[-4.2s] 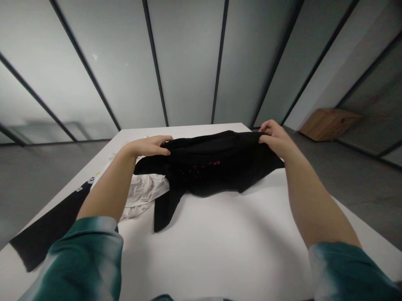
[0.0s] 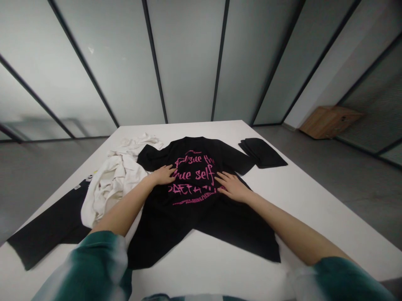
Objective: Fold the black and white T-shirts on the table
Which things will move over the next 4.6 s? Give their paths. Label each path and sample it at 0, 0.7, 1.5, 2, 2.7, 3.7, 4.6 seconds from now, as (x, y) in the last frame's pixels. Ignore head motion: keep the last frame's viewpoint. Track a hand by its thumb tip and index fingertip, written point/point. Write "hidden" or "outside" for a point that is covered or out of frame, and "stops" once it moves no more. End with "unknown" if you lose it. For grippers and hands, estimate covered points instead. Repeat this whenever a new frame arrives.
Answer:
left hand: (176, 178)/(178, 170) (183, 170)/(180, 163) (183, 169)/(180, 163) (183, 170)/(180, 163) (184, 170)/(180, 163) (189, 179)/(182, 162) (189, 180)/(182, 163)
right hand: (217, 190)/(213, 179) (244, 159)/(247, 156) (248, 168)/(252, 167) (262, 138)/(265, 139) (266, 147)/(266, 146) (225, 166)/(230, 156) (226, 157)/(230, 152)

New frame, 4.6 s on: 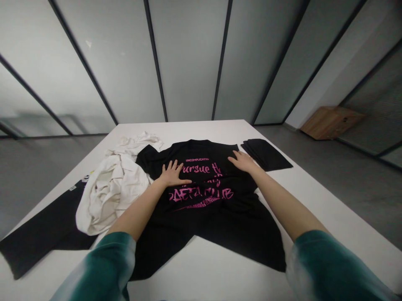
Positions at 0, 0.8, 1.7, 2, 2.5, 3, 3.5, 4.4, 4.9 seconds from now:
left hand: (190, 181)/(182, 164) (186, 171)/(181, 163) (135, 149)/(127, 144) (137, 141)/(138, 138) (179, 147)/(182, 140) (180, 175)/(178, 166) (181, 167)/(182, 166) (181, 178)/(184, 172) (182, 174)/(179, 176)
right hand: (229, 158)/(233, 152) (211, 169)/(213, 161) (214, 167)/(214, 163) (214, 167)/(214, 163) (214, 167)/(214, 163) (214, 167)/(216, 160) (214, 167)/(215, 162) (230, 147)/(227, 148) (220, 160)/(222, 155)

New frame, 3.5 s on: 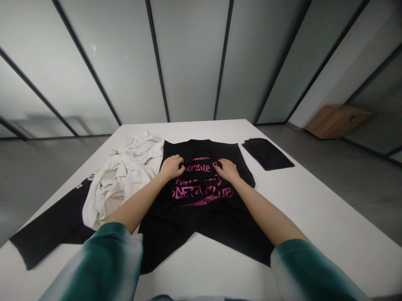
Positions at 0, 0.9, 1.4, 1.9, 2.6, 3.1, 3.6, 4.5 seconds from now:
left hand: (183, 166)/(184, 165) (182, 177)/(186, 170) (183, 172)/(181, 175) (184, 168)/(181, 173) (178, 164)/(179, 161) (178, 152)/(177, 147) (167, 151)/(165, 150) (187, 172)/(181, 162)
right hand: (215, 166)/(217, 161) (231, 146)/(229, 147) (221, 159)/(223, 154) (221, 148)/(220, 139) (222, 162)/(220, 160) (227, 156)/(232, 153) (227, 156)/(232, 153) (217, 169)/(220, 161)

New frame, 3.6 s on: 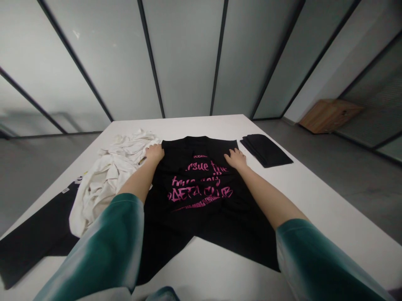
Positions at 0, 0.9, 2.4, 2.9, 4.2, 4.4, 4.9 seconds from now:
black T-shirt with pink lettering: (200, 191) (200, 188) (199, 181) (198, 173) (198, 175) stops
left hand: (162, 150)/(159, 148) (183, 172)/(177, 161) unknown
right hand: (225, 154)/(230, 150) (215, 168)/(218, 159) (212, 166)/(218, 157) (212, 158)/(215, 150) (252, 175)/(251, 175) (257, 173)/(255, 173) (250, 192)/(244, 175)

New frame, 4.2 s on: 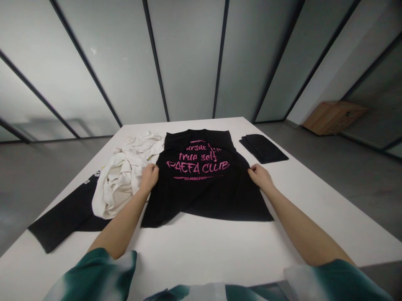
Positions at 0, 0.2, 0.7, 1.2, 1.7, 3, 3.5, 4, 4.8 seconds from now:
black T-shirt with pink lettering: (200, 170) (200, 170) (201, 171) (200, 170) (203, 147) (203, 169) (203, 169) (203, 168) (199, 151)
left hand: (155, 168)/(159, 170) (155, 167)/(157, 172) (168, 180)/(165, 167) (159, 209)/(162, 207) (143, 139)/(149, 137) (164, 160)/(160, 153) (157, 159)/(158, 158) (158, 156)/(158, 155) (161, 161)/(154, 166)
right hand: (249, 170)/(249, 171) (253, 168)/(252, 169) (246, 183)/(242, 170) (264, 200)/(259, 200) (254, 139)/(253, 132) (249, 163)/(249, 158) (248, 162)/(247, 159) (248, 155)/(248, 155) (240, 157)/(243, 155)

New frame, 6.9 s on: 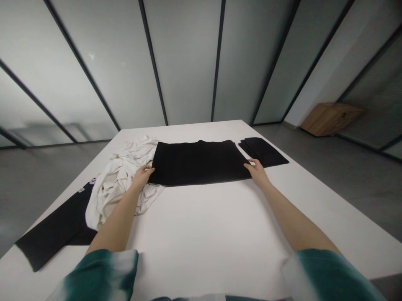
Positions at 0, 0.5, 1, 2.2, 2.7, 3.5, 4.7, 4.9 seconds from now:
black T-shirt with pink lettering: (199, 163) (198, 163) (198, 163) (199, 158) (207, 178) (207, 177) (202, 151) (199, 167)
left hand: (154, 169)/(152, 169) (152, 169)/(150, 166) (153, 175)/(153, 164) (187, 182)/(187, 185) (197, 164)/(196, 161) (191, 146)/(187, 144) (168, 166)/(169, 163) (164, 171)/(163, 169)
right hand: (244, 164)/(247, 162) (252, 162)/(253, 162) (245, 167)/(245, 160) (234, 162)/(228, 160) (241, 166)/(245, 171) (241, 164)/(246, 163) (248, 156)/(248, 154) (244, 165)/(243, 164)

